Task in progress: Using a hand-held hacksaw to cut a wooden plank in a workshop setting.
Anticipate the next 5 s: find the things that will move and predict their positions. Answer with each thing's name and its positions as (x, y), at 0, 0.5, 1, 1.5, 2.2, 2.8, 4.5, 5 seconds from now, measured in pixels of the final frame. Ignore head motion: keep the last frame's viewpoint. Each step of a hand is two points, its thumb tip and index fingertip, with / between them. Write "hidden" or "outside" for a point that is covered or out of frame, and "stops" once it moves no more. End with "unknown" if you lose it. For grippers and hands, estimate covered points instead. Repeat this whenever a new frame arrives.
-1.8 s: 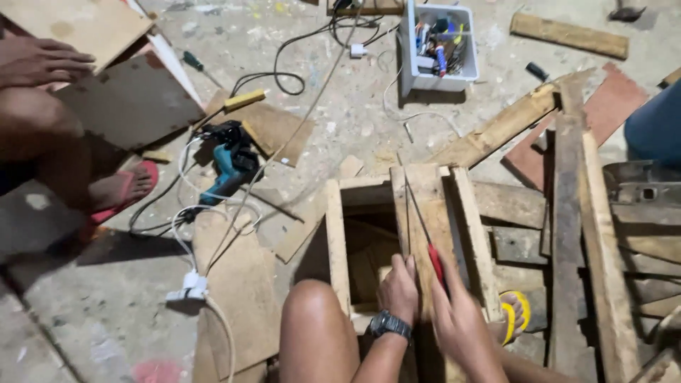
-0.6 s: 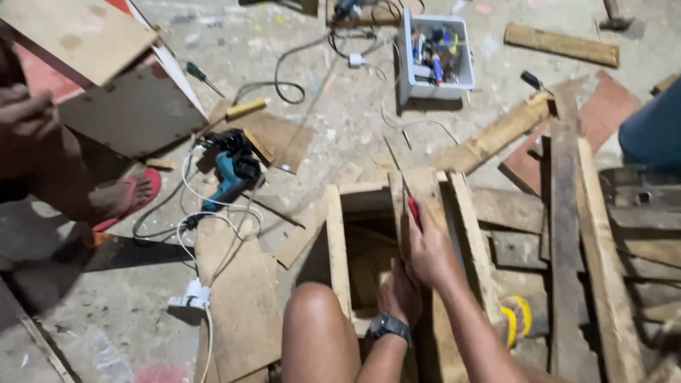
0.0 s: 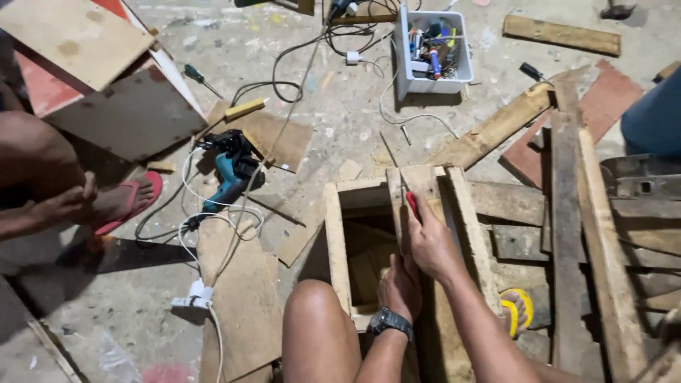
red-handled hand saw: (406, 188) (415, 208) (435, 263) (425, 243) (430, 265) (418, 223) (408, 197) (407, 201)
right hand: (413, 223)/(415, 192) (421, 248)/(424, 216) (441, 312)/(446, 273) (430, 293)/(435, 254) (437, 311)/(442, 270) (422, 271)/(425, 237) (412, 236)/(413, 203) (412, 236)/(413, 206)

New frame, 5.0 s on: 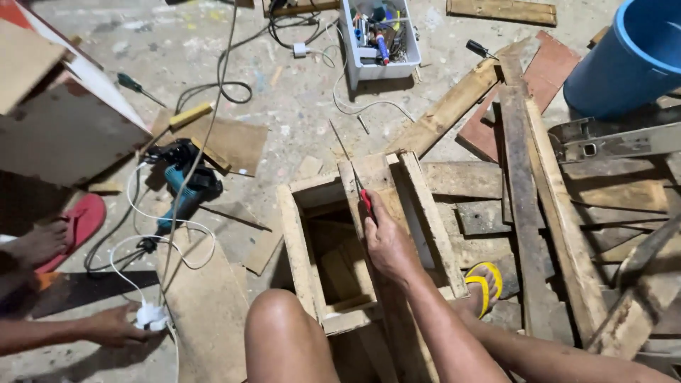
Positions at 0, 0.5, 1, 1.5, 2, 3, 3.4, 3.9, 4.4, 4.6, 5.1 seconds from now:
red-handled hand saw: (360, 186) (379, 225) (375, 221) (358, 177) (368, 185) (370, 196) (368, 184) (385, 234) (383, 231) (388, 236) (390, 244)
right hand: (368, 221)/(366, 190) (386, 264)/(386, 228) (385, 264)/(384, 226) (367, 212)/(365, 180) (377, 223)/(376, 191) (378, 239)/(379, 203) (377, 223)/(377, 190) (393, 276)/(395, 237) (392, 275)/(391, 234) (394, 272)/(395, 237) (397, 283)/(399, 244)

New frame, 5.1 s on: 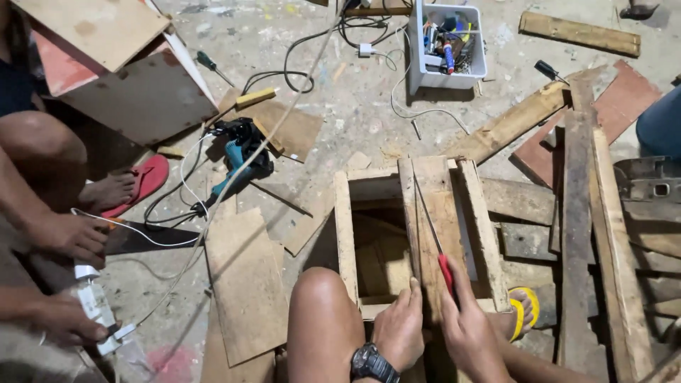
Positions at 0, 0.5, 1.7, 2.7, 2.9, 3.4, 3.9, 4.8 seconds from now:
red-handled hand saw: (439, 250) (426, 196) (420, 175) (439, 248) (419, 193) (441, 246) (438, 245) (427, 201)
left hand: (408, 319)/(412, 276) (405, 326)/(411, 316) (403, 319)/(407, 313) (405, 317)/(410, 274) (405, 321)/(411, 303) (407, 319)/(411, 274) (412, 316)/(409, 269) (403, 318)/(411, 303)
right hand: (443, 289)/(448, 252) (430, 237)/(432, 207) (423, 210)/(425, 180) (444, 296)/(450, 256) (425, 228)/(425, 198) (444, 280)/(448, 244) (442, 286)/(446, 247) (427, 231)/(431, 208)

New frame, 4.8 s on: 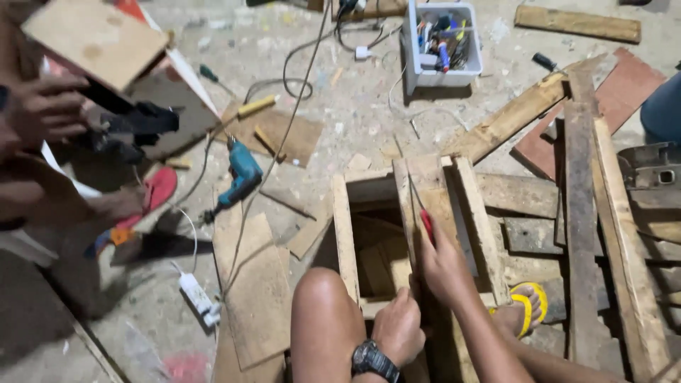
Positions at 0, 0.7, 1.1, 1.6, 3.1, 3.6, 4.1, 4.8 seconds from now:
red-handled hand saw: (421, 207) (421, 209) (435, 253) (414, 192) (430, 225) (414, 190) (427, 216) (423, 210)
left hand: (403, 325)/(410, 310) (403, 327)/(408, 306) (415, 326)/(410, 278) (403, 327)/(407, 319) (405, 324)/(409, 291) (401, 325)/(409, 322) (404, 327)/(410, 309) (405, 329)/(410, 310)
right hand: (422, 238)/(426, 215) (424, 243)/(427, 216) (440, 294)/(443, 255) (419, 228)/(422, 197) (434, 270)/(437, 234) (421, 223)/(421, 192) (432, 255)/(435, 221) (427, 245)/(431, 216)

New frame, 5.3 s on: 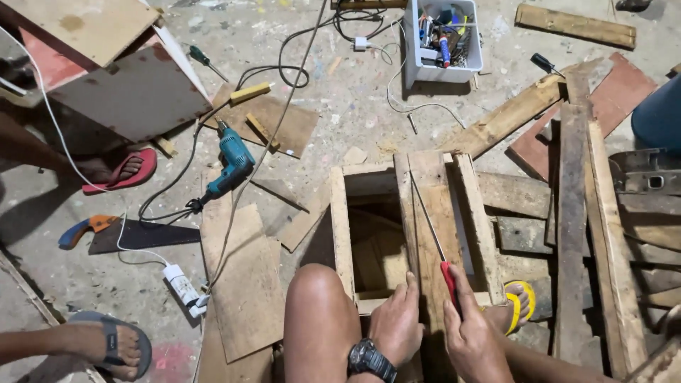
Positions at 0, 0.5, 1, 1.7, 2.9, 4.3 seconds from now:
red-handled hand saw: (443, 256) (428, 218) (418, 186) (415, 189) (422, 199) (419, 189)
left hand: (409, 320)/(408, 274) (402, 321)/(408, 289) (397, 323)/(406, 321) (397, 326)/(404, 322) (403, 324)/(409, 307) (401, 328)/(407, 324)
right hand: (445, 305)/(451, 263) (431, 260)/(436, 224) (423, 221)/(423, 189) (421, 228)/(424, 192) (428, 236)/(431, 201) (424, 224)/(424, 194)

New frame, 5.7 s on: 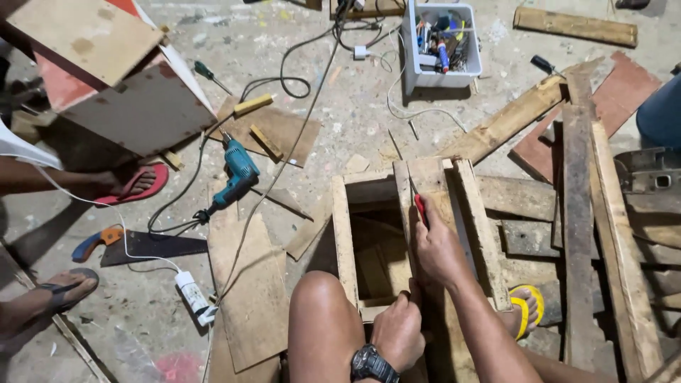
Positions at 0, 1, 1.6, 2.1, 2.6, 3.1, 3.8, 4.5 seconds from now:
red-handled hand saw: (416, 191) (440, 255) (435, 249) (419, 196) (415, 191) (438, 260) (440, 256) (442, 265)
left hand: (403, 330)/(409, 327) (408, 323)/(410, 278) (406, 322)/(410, 278) (405, 326)/(409, 320) (404, 324)/(410, 318) (414, 322)/(409, 277) (412, 268)/(407, 288) (412, 264)/(405, 276)
right hand: (421, 228)/(423, 194) (444, 303)/(449, 261) (442, 291)/(444, 249) (423, 228)/(428, 199) (423, 224)/(426, 195) (446, 305)/(451, 264) (445, 301)/(449, 261) (448, 312)/(452, 269)

